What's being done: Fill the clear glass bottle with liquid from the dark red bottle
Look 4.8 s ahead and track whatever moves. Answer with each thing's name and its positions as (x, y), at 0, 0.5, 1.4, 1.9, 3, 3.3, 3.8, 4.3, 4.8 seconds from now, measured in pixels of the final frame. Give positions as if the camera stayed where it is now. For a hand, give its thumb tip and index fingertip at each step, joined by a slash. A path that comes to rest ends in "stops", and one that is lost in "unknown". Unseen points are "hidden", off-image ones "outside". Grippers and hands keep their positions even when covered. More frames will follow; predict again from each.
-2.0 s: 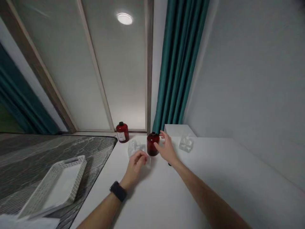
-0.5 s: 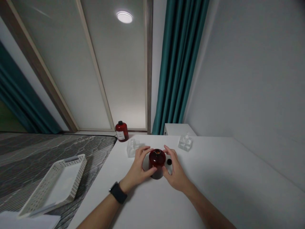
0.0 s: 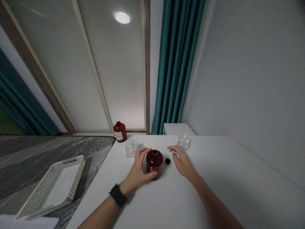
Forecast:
black bottle cap: (168, 162) (168, 161) (168, 155) (166, 155) (152, 153) (153, 152) stops
left hand: (156, 171)/(152, 150) (155, 167)/(153, 150) (153, 166)/(150, 150) (149, 162)/(151, 157) (149, 163)/(151, 156) (149, 163)/(152, 153) stops
right hand: (174, 154)/(167, 149) (168, 164)/(166, 158) (168, 156)/(164, 153) (168, 153)/(169, 156) (157, 155)/(153, 153) (158, 156)/(154, 153) (158, 158)/(155, 153) (158, 158)/(157, 153) (158, 158)/(158, 149)

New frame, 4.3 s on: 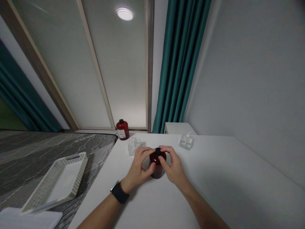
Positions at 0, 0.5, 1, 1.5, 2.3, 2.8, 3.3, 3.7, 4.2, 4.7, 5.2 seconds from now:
left hand: (152, 161)/(156, 151) (152, 161)/(156, 151) (152, 161)/(156, 152) (152, 161)/(156, 152) (152, 161)/(156, 153) (152, 162)/(156, 153) (152, 161)/(155, 153) (153, 154)/(155, 151) (164, 154)/(156, 150) (164, 157)/(162, 152) (162, 154)/(159, 151)
right hand: (161, 156)/(161, 151) (161, 156)/(161, 148) (160, 157)/(162, 145) (160, 157)/(161, 145) (161, 157)/(161, 145) (160, 156)/(160, 146) (161, 157)/(162, 144) (156, 167)/(160, 143) stops

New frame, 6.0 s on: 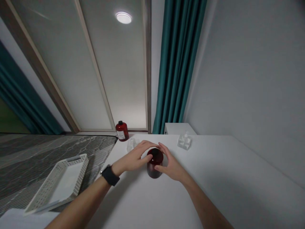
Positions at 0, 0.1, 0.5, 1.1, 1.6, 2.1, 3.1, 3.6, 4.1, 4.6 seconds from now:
dark red bottle: (154, 163) (155, 163) (155, 162) (154, 163) (158, 163) (157, 160) (147, 140) (140, 135) (136, 133) (136, 133)
black bottle cap: (155, 152) (156, 152) (156, 151) (155, 152) (160, 151) (159, 147) (148, 131) (140, 126) (136, 124) (136, 124)
left hand: (154, 155)/(160, 148) (153, 157)/(160, 148) (149, 160)/(154, 149) (144, 161)/(151, 157) (145, 165)/(153, 163) (138, 159)/(143, 159) (130, 154)/(133, 146) (131, 155)/(133, 152) stops
right hand: (155, 167)/(159, 143) (155, 167)/(160, 143) (162, 161)/(163, 144) (157, 161)/(159, 148) (158, 160)/(159, 149) (160, 155)/(160, 146) (149, 137)/(149, 131) (140, 131)/(141, 126) (136, 129)/(137, 124) unknown

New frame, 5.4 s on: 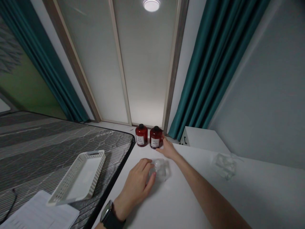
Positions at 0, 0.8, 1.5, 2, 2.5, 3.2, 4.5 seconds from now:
dark red bottle: (142, 136) (142, 136) (142, 136) (142, 136) (141, 140) (140, 147) (148, 162)
black bottle cap: (141, 126) (141, 126) (141, 126) (141, 126) (140, 129) (138, 134) (148, 153)
clear square glass bottle: (160, 169) (160, 169) (160, 171) (161, 172) (160, 171) (160, 171) (169, 147)
left hand: (154, 172)/(156, 169) (152, 168)/(155, 168) (150, 166)/(154, 165) (141, 144)/(137, 135) unknown
right hand: (156, 149)/(160, 133) (166, 154)/(162, 152) (161, 177)/(159, 162) (161, 177)/(159, 161) (162, 178)/(160, 162) (162, 177)/(159, 161) (169, 150)/(169, 140)

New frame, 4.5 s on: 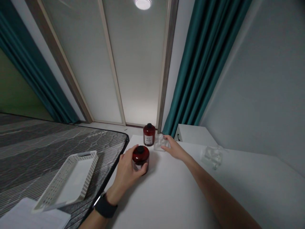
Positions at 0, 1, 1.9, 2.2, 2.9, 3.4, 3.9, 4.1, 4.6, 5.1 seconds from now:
dark red bottle: (141, 159) (158, 167) (174, 176) (178, 181) (180, 183) (183, 188) (184, 190) stops
black bottle cap: (141, 150) (159, 155) (179, 173) (192, 186) (194, 189) (192, 185) (198, 192) (198, 192) (200, 196) (199, 195)
left hand: (143, 162)/(138, 146) (160, 169)/(157, 150) (174, 181)/(171, 161) (173, 185)/(179, 168) (178, 190)/(181, 169) (181, 194)/(182, 172) (183, 196)/(183, 173) stops
right hand: (161, 146)/(161, 137) (170, 159)/(165, 147) (193, 178)/(188, 167) (188, 185)/(188, 177) (192, 191)/(186, 182) (198, 188)/(194, 176) (197, 192)/(194, 178) (193, 191)/(194, 175) (192, 195)/(191, 183) (195, 194)/(191, 183)

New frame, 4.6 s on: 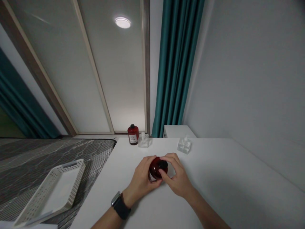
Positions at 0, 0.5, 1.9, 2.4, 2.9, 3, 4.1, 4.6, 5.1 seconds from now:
dark red bottle: (157, 168) (156, 168) (150, 164) (151, 163) (151, 160) (150, 159) (151, 152) stops
black bottle cap: (163, 165) (163, 165) (166, 161) (168, 161) (164, 155) (163, 153) stops
left hand: (158, 176)/(158, 157) (159, 175)/(157, 157) (152, 168)/(148, 148) (152, 165)/(147, 148) (148, 161)/(147, 146) (146, 160)/(146, 147) (146, 159)/(147, 148) (151, 169)/(156, 164) (153, 170)/(157, 167)
right hand: (162, 169)/(160, 160) (164, 168)/(160, 159) (167, 163)/(167, 164) (169, 163)/(164, 158) (164, 156)/(160, 153) (164, 154)/(159, 150) (170, 159)/(165, 156) (185, 148)/(185, 144) (184, 148)/(187, 141)

